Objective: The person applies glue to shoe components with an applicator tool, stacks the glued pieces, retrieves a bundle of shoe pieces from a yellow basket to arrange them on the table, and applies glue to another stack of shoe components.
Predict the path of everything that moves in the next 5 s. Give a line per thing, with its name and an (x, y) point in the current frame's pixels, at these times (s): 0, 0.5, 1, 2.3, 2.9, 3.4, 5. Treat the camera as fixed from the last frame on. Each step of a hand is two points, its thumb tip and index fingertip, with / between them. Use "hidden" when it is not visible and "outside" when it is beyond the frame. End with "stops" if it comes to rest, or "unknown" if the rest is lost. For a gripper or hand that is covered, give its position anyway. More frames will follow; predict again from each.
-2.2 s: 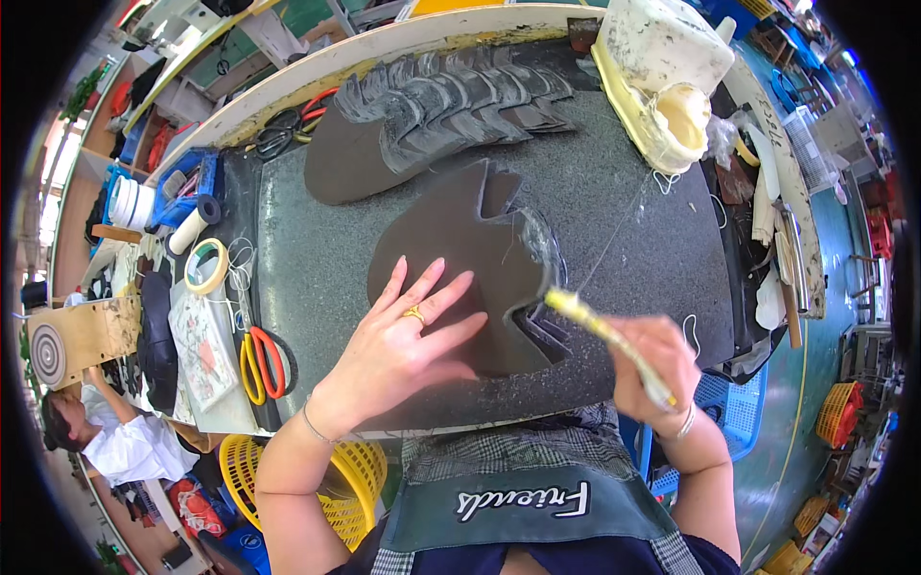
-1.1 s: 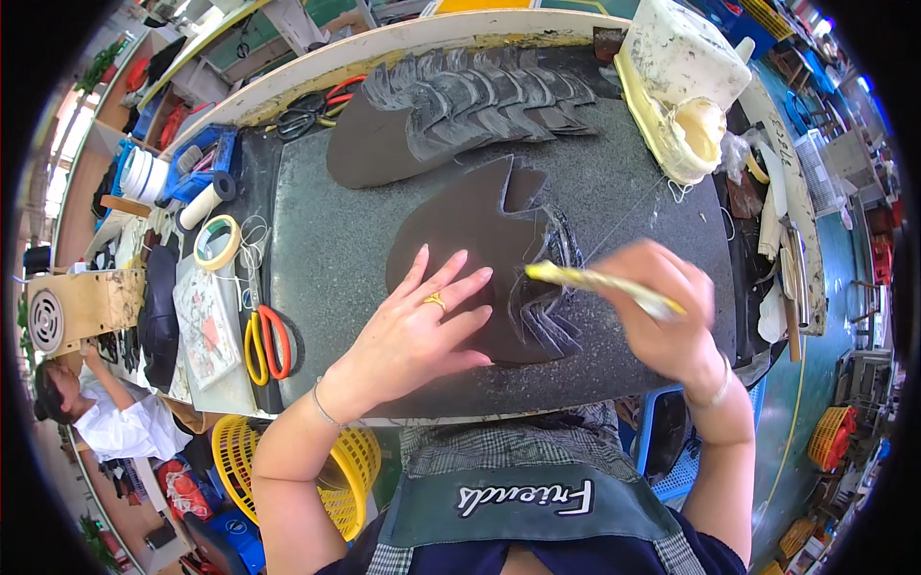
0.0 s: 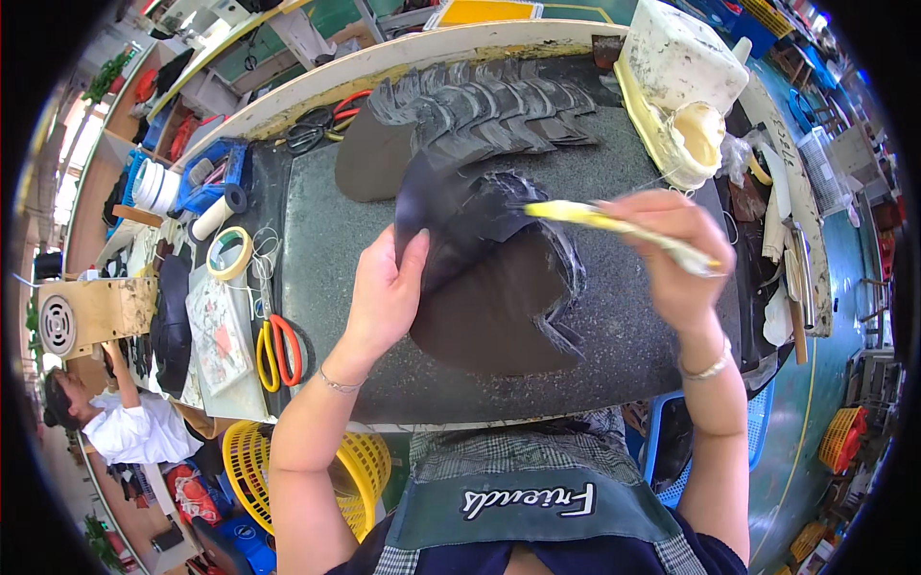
yellow glue brush: (616, 227) (693, 188) (605, 207) (553, 238) (626, 230) (732, 144) (547, 202)
brown notched shoe piece: (446, 218) (337, 128) (364, 170) (364, 170) (364, 170) (364, 170) hidden
brown notched shoe piece: (492, 309) (492, 309) (492, 309) (492, 309) (446, 224) (313, 152) (350, 183)
left hand: (424, 237)/(428, 229) (309, 171)/(310, 143) (479, 384)/(516, 334) (473, 377)/(496, 341) (430, 239)/(429, 247) (299, 185)/(298, 163) (469, 381)/(491, 334)
right hand: (623, 228)/(630, 219) (700, 195)/(703, 196) (603, 216)/(613, 208) (571, 237)/(560, 230) (632, 235)/(642, 233) (737, 139)/(744, 141) (565, 211)/(547, 195)

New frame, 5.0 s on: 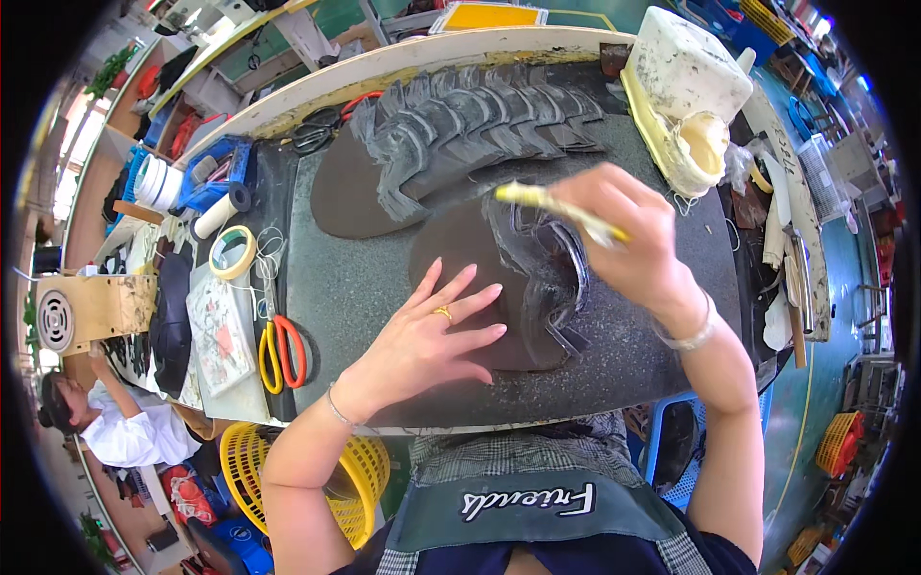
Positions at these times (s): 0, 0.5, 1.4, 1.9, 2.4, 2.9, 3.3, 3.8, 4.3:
yellow glue brush: (558, 207) (664, 253) (711, 204) (615, 350) (568, 351) (549, 173) (613, 314) (553, 231) (745, 156)
brown notched shoe piece: (486, 279) (468, 227) (341, 189) (341, 189) (341, 189) (341, 189) (341, 189) (341, 189) hidden
brown notched shoe piece: hidden (485, 273) (485, 273) (485, 273) (485, 273) (485, 273) (485, 273) (452, 227) (309, 181)
left hand: (476, 385)/(499, 338) (448, 248)/(438, 233) (441, 353)/(476, 295) (485, 371)/(508, 323) (483, 374)/(485, 319) (481, 371)/(482, 322) (471, 356)/(486, 315) (431, 238)/(433, 242) (314, 230)/(296, 189)
right hand: (575, 216)/(559, 201) (665, 260)/(673, 258) (715, 198)/(712, 198) (611, 347)/(620, 340) (591, 356)/(582, 347) (566, 181)/(561, 176) (622, 309)/(625, 307) (574, 237)/(571, 226) (746, 155)/(748, 161)

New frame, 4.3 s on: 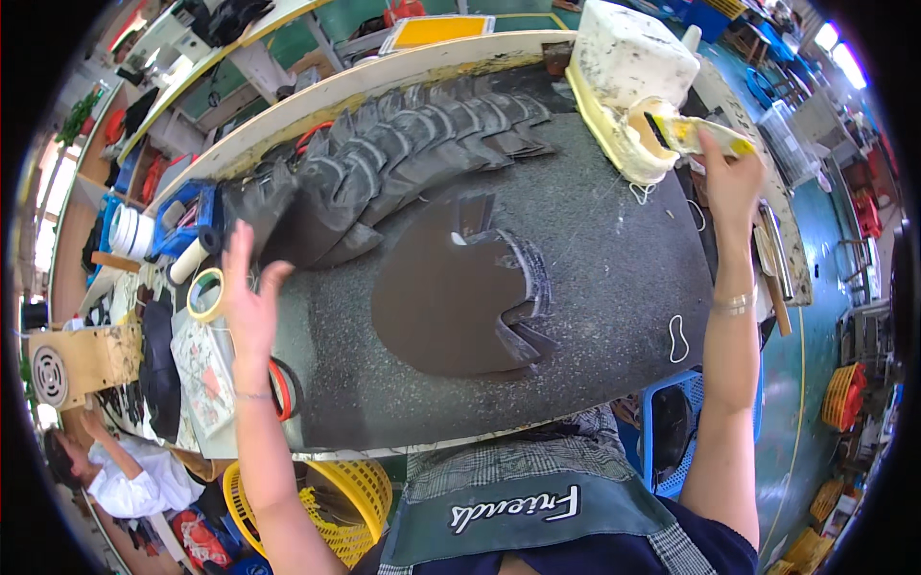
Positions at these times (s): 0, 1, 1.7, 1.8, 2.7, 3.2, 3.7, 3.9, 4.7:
yellow glue brush: (698, 135) (557, 283) (489, 194) (501, 234) (530, 267) (632, 201) (619, 231) (567, 224) (562, 292)
brown notched shoe piece: (271, 218) (274, 240) (274, 240) (274, 240) (274, 240) hidden hidden hidden hidden
brown notched shoe piece: (452, 290) (452, 290) (452, 290) (452, 290) (408, 248) (252, 244) (267, 249) stops
left hand: (281, 266)/(260, 227) (458, 389)/(471, 338) (451, 382)/(460, 343) (447, 383)/(459, 344) (382, 263)/(395, 268) (281, 297)/(253, 250) (450, 391)/(475, 334) (455, 389)/(476, 332) (458, 387)/(466, 334)
right hand: (698, 134)/(701, 139) (577, 303)/(575, 289) (508, 204)/(500, 200) (527, 220)/(513, 213) (546, 272)/(536, 260) (644, 204)/(648, 201) (631, 209)/(633, 205) (571, 243)/(577, 236) (567, 302)/(560, 296)

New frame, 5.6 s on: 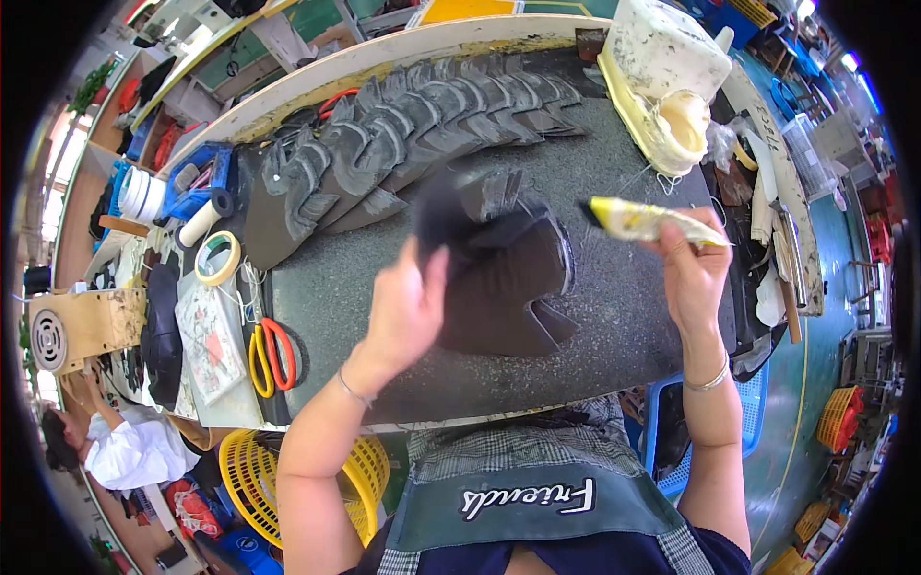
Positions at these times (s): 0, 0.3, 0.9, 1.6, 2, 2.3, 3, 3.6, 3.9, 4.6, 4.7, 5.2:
yellow glue brush: (651, 221) (548, 237) (709, 129) (583, 338) (568, 360) (517, 185) (648, 245) (605, 213) (539, 177) (591, 232) (606, 231) (719, 142)
brown notched shoe piece: (460, 224) (444, 220) (274, 206) (259, 239) (259, 239) (259, 239) (259, 239) (259, 239) (259, 239) hidden hidden hidden
brown notched shoe piece: (498, 299) (498, 299) (498, 299) (498, 299) (498, 299) (498, 299) (477, 251) (452, 229) (458, 232) (196, 245) (248, 255) (248, 255)
left hand: (449, 267)/(443, 257) (430, 231)/(431, 235) (287, 280)/(259, 231) (474, 367)/(499, 317) (477, 361)/(487, 316) (480, 357)/(489, 318) (455, 284)/(455, 256) (429, 256)/(425, 257) (441, 259)/(436, 263) (222, 297)/(202, 250) (271, 295)/(226, 246) (470, 367)/(495, 307)
right hand: (655, 226)/(657, 224) (569, 241)/(564, 227) (702, 124)/(707, 131) (602, 336)/(603, 325) (589, 370)/(578, 358) (530, 184)/(539, 181) (645, 256)/(651, 255) (611, 213)/(613, 207) (546, 166)/(557, 159) (592, 225)/(598, 219) (621, 220)/(624, 198) (714, 134)/(712, 126)

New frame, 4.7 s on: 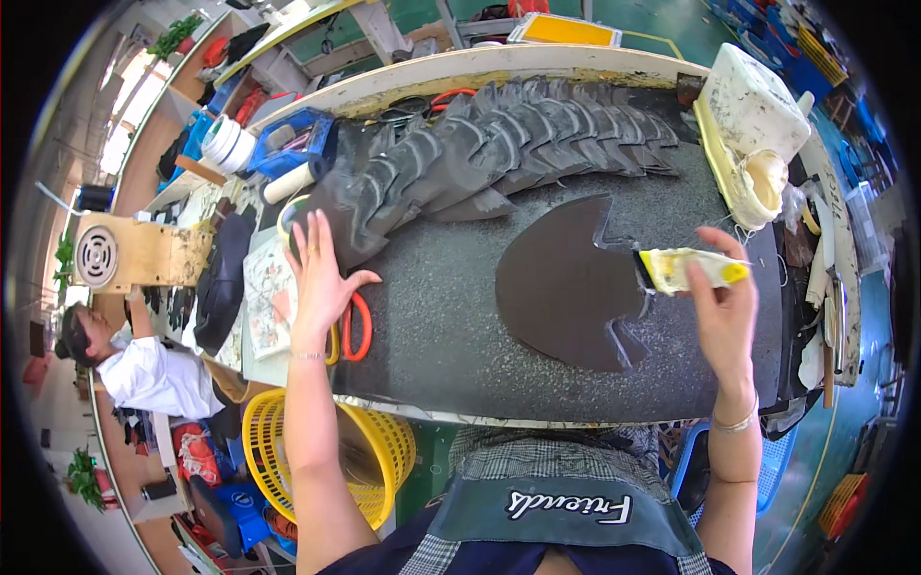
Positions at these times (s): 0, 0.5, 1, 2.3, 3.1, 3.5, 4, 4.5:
yellow glue brush: (688, 269) (791, 203) (661, 279) (673, 331) (673, 268) (782, 190) (671, 237) (637, 333)
brown notched shoe piece: (568, 283) (568, 283) (568, 283) (568, 283) (546, 225) (348, 208) (340, 246) (340, 246)
left hand: (353, 267)/(318, 210) (540, 373)/(577, 320) (550, 371)/(575, 318) (548, 368)/(569, 322) (521, 236)/(510, 251) (334, 253)/(308, 219) (545, 366)/(574, 318) (548, 360)/(568, 314)
right hand: (703, 261)/(708, 241) (788, 195)/(787, 187) (665, 293)/(666, 273) (675, 329)/(673, 317) (682, 266)/(673, 247) (783, 184)/(787, 193) (675, 245)/(679, 235) (647, 346)/(648, 325)

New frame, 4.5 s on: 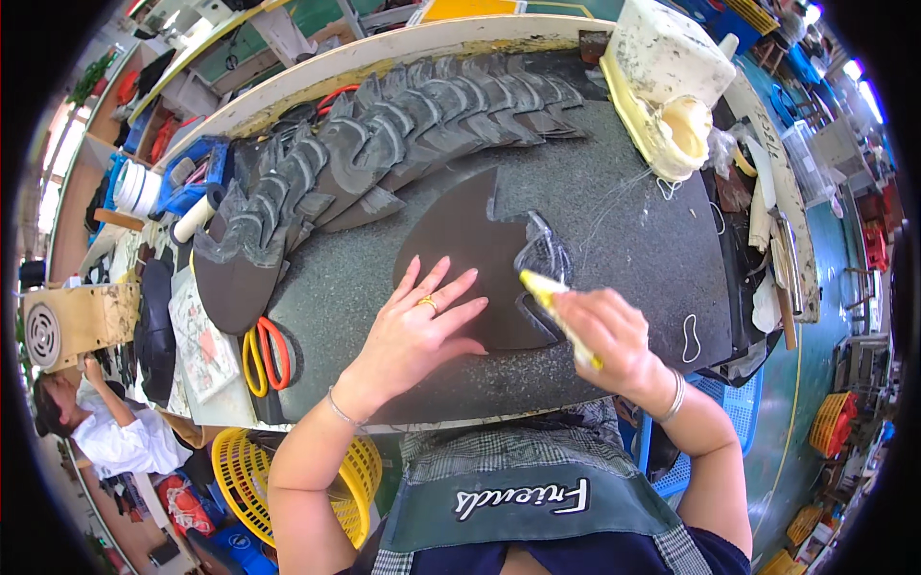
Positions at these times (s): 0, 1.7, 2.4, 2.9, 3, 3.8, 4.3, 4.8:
yellow glue brush: (558, 312) (636, 207) (708, 129) (679, 127) stops
overlapping bundle of brown shoe pieces: (366, 147) (366, 147) (366, 147) (331, 170) (331, 168) (300, 168) (339, 114) (384, 111)
brown notched shoe piece: (469, 262) (475, 248) (289, 210) (227, 294) (225, 298) (235, 288) (261, 247) (289, 234)
left hand: (471, 353)/(481, 303) (447, 294)/(454, 273) (272, 273)/(278, 280) (202, 327)/(185, 341) (197, 323)/(186, 338) (216, 313)/(214, 294) (237, 273)/(239, 246) (262, 253)/(260, 230)
right hand: (572, 323)/(567, 303) (645, 206)/(635, 195) (718, 147)/(711, 128) (621, 152)/(611, 144) (568, 126)/(556, 134) (371, 129)/(403, 97) (443, 86)/(452, 62) (470, 105)/(472, 116)

